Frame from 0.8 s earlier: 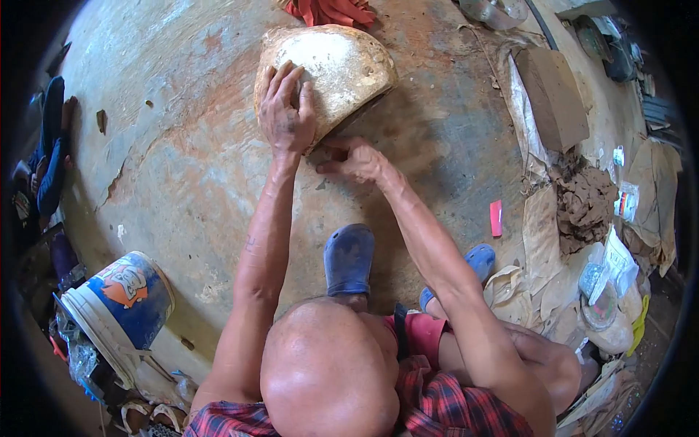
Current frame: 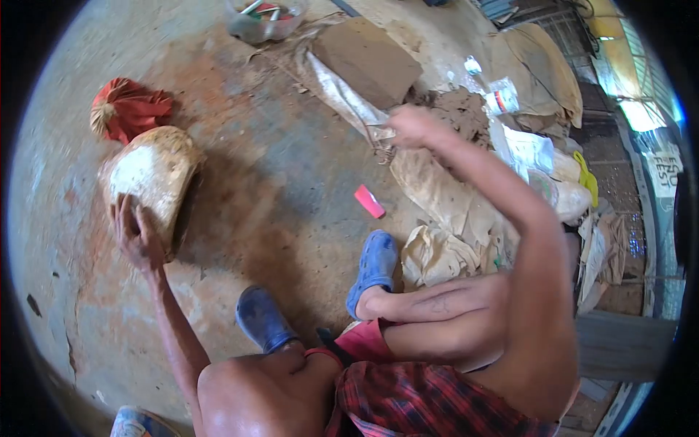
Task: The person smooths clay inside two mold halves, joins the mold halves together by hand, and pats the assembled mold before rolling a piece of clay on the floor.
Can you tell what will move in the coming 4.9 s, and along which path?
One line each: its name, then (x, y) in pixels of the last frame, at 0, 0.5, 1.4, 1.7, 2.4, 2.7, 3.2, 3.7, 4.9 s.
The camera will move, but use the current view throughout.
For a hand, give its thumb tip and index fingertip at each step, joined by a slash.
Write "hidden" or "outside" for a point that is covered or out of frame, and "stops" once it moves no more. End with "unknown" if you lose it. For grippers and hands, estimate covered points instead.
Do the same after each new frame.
small lump of brown clay: hidden hidden hidden (499, 151) (515, 164) (406, 121) (309, 131) (288, 164) hidden
left hand: (137, 209)/(128, 195) (133, 209)/(125, 197) (130, 213)/(118, 202) (175, 155)/(159, 138) (270, 180)/(262, 156) (376, 93)/(368, 90) (301, 102)/(309, 107) (238, 116)/(283, 116) (136, 189)/(104, 196)
right hand: (395, 142)/(388, 128) (460, 154)/(463, 120) (454, 151)/(458, 152) (487, 149)/(496, 154) (505, 160)/(518, 165) (419, 143)/(423, 109) (381, 108)/(354, 65) (311, 104)/(282, 50) (266, 153)/(286, 117)

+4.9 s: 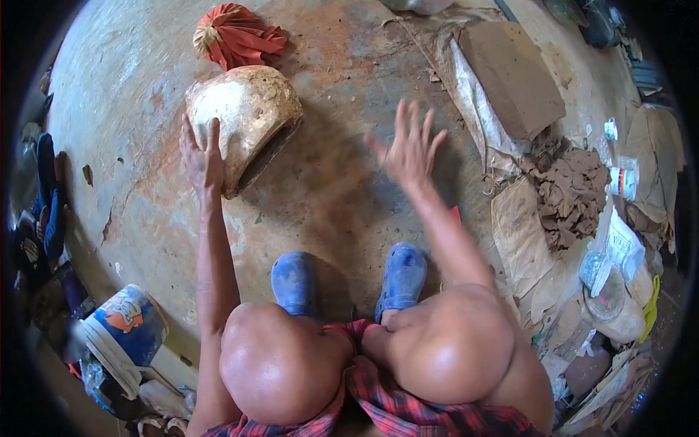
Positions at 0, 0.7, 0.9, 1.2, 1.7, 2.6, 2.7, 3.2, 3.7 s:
small lump of brown clay: hidden (397, 139) (372, 200) (397, 140) (392, 142) (374, 187) (375, 185) (416, 137) (421, 134)
right hand: (368, 134)/(405, 103) (374, 98)/(416, 72) (350, 193)/(387, 152) (382, 86)/(425, 68) (381, 103)/(421, 77) (358, 204)/(380, 170) (367, 201)/(381, 170) (419, 140)/(440, 148) (347, 142)/(355, 91)

